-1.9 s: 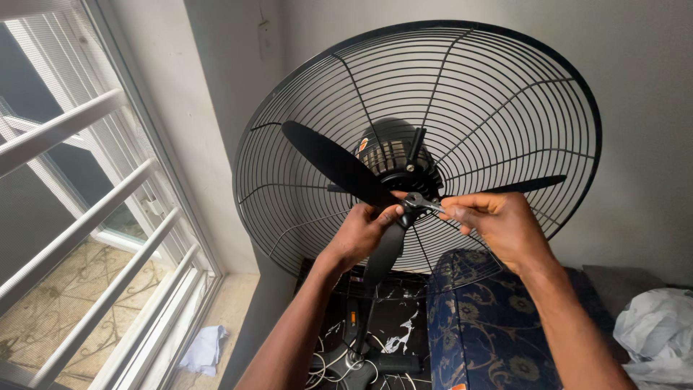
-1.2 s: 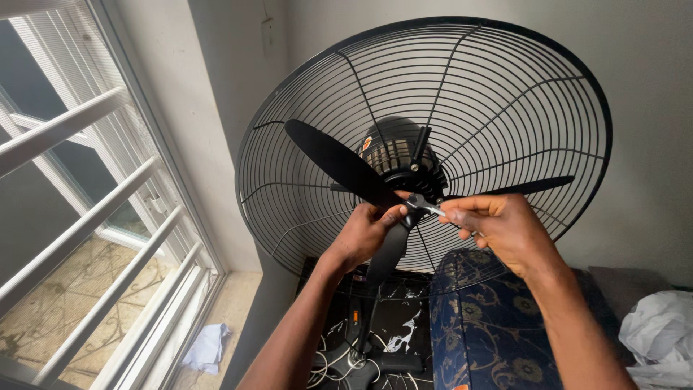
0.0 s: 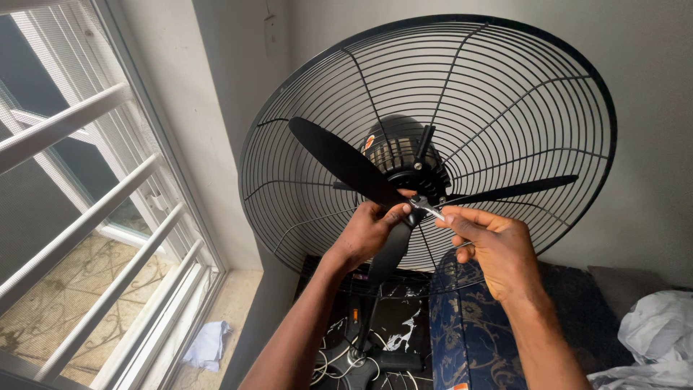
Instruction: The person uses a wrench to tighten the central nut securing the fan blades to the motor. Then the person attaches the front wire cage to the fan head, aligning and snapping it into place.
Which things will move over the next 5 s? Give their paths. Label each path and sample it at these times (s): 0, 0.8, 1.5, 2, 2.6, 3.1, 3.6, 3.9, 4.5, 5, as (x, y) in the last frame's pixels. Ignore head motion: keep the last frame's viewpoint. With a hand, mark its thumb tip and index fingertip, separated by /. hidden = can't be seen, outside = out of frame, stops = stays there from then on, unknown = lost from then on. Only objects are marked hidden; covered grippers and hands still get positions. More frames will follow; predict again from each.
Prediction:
silver open-ended wrench: (443, 219) (386, 217) (451, 214) (450, 217) (450, 209) (406, 227) (448, 207) (454, 209) (444, 222) (393, 221)
left hand: (409, 205)/(416, 196) (402, 218)/(411, 198) (404, 204)/(412, 193) (407, 206)/(415, 196) (406, 205)/(414, 196) (401, 205)/(409, 195) (408, 206)/(416, 198) (407, 205)/(415, 197) (401, 209)/(408, 203) (404, 218)/(412, 205)
right hand: (450, 219)/(445, 214) (390, 208)/(393, 200) (455, 212)/(444, 208) (452, 206)/(448, 208) (447, 198)/(447, 200) (407, 217)/(410, 206) (457, 213)/(450, 200) (468, 214)/(458, 207) (458, 221)/(442, 217) (397, 211)/(389, 218)

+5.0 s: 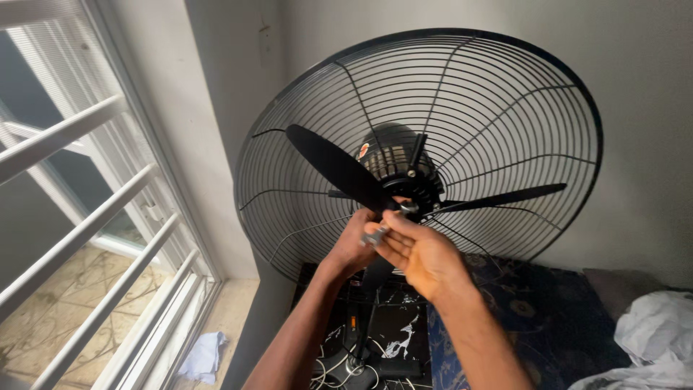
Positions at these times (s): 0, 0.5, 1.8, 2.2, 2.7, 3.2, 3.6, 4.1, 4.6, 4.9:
silver open-ended wrench: (389, 224) (438, 217) (435, 242) (407, 242) (441, 212) (442, 213) (442, 212) (432, 243) (426, 233) (447, 219)
left hand: (399, 222)/(407, 209) (402, 212)/(408, 205) (398, 213)/(403, 214) (397, 213)/(402, 219) (397, 210)/(400, 218) (399, 213)/(404, 203) (399, 212)/(407, 200) (400, 215)/(405, 204) (398, 216)/(401, 224) (397, 212)/(406, 201)
right hand: (393, 214)/(385, 221) (447, 220)/(440, 208) (439, 232)/(426, 230) (413, 233)/(406, 226) (458, 209)/(449, 207) (463, 209)/(451, 208) (462, 210)/(453, 209) (435, 232)/(425, 223) (423, 229)/(423, 214) (453, 222)/(442, 212)

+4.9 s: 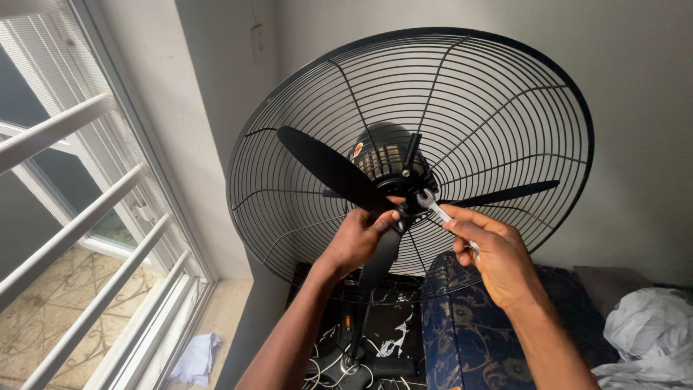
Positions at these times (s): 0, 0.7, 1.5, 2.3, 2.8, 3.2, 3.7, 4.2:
silver open-ended wrench: (447, 220) (436, 224) (424, 236) (437, 215) (442, 214) (441, 215) (406, 239) (391, 230)
left hand: (397, 214)/(405, 202) (399, 213)/(407, 202) (394, 214)/(402, 204) (396, 212)/(400, 205) (397, 213)/(405, 203) (398, 214)/(404, 202) (394, 213)/(402, 201) (384, 226)/(393, 227)
right hand: (453, 223)/(442, 213) (450, 226)/(438, 218) (424, 230)/(417, 220) (452, 219)/(442, 211) (456, 210)/(446, 206) (458, 214)/(449, 210) (406, 232)/(404, 224) (398, 227)/(391, 218)

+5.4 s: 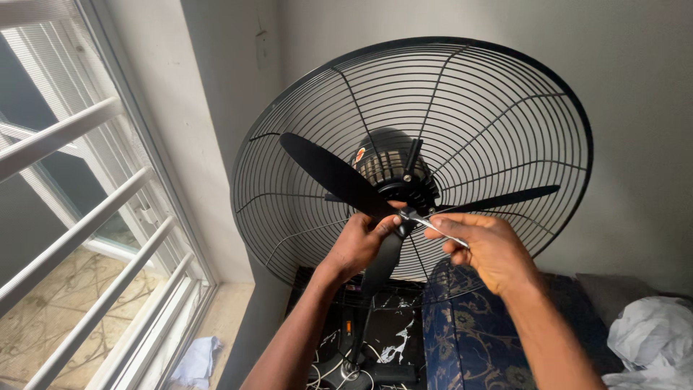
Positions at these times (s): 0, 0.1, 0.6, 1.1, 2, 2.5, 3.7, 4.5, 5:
silver open-ended wrench: (435, 230) (429, 247) (397, 236) (456, 238) (446, 232) (446, 230) (449, 236) (443, 227) (440, 229)
left hand: (397, 219)/(404, 208) (397, 220)/(404, 209) (394, 221)/(402, 220) (397, 221)/(405, 210) (399, 221)/(406, 209) (400, 221)/(406, 210) (396, 220)/(405, 211) (399, 220)/(402, 230) (397, 220)/(405, 211)
right hand: (441, 224)/(433, 224) (430, 234)/(423, 229) (399, 226)/(391, 217) (453, 228)/(446, 227) (451, 223)/(440, 227) (450, 219)/(438, 223) (442, 235)/(435, 224) (450, 223)/(444, 221) (445, 228)/(440, 223)

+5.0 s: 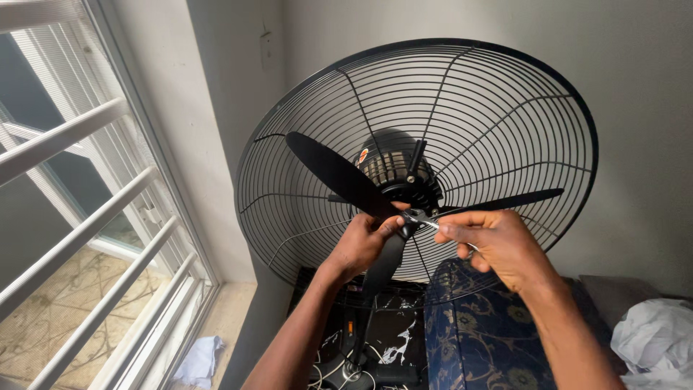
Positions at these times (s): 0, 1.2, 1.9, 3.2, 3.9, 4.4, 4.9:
silver open-ended wrench: (442, 230) (450, 223) (441, 227) (453, 239) (419, 251) (398, 235) (455, 235)
right hand: (447, 228)/(442, 224) (454, 228)/(445, 211) (450, 221)/(442, 220) (456, 231)/(445, 230) (420, 232)/(408, 239) (397, 211)/(378, 211) (455, 231)/(444, 224)

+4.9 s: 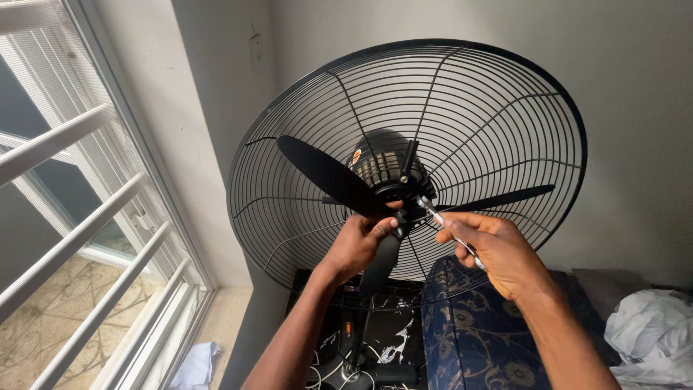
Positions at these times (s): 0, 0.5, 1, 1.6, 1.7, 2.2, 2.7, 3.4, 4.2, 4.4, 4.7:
silver open-ended wrench: (449, 230) (434, 230) (431, 240) (418, 218) (435, 222) (438, 228) (387, 234) (442, 219) (423, 246) (425, 247) (417, 246)
left hand: (396, 221)/(401, 204) (396, 220)/(403, 203) (395, 222)/(400, 206) (396, 222)/(400, 221) (395, 222)/(400, 207) stops
right hand: (450, 225)/(438, 219) (440, 229)/(432, 227) (428, 228)/(419, 228) (422, 209)/(402, 205) (440, 218)/(429, 212) (445, 221)/(437, 222) (400, 219)/(400, 221) (442, 217)/(430, 219) (419, 230)/(408, 238) (421, 232)/(410, 238) (414, 229)/(403, 237)

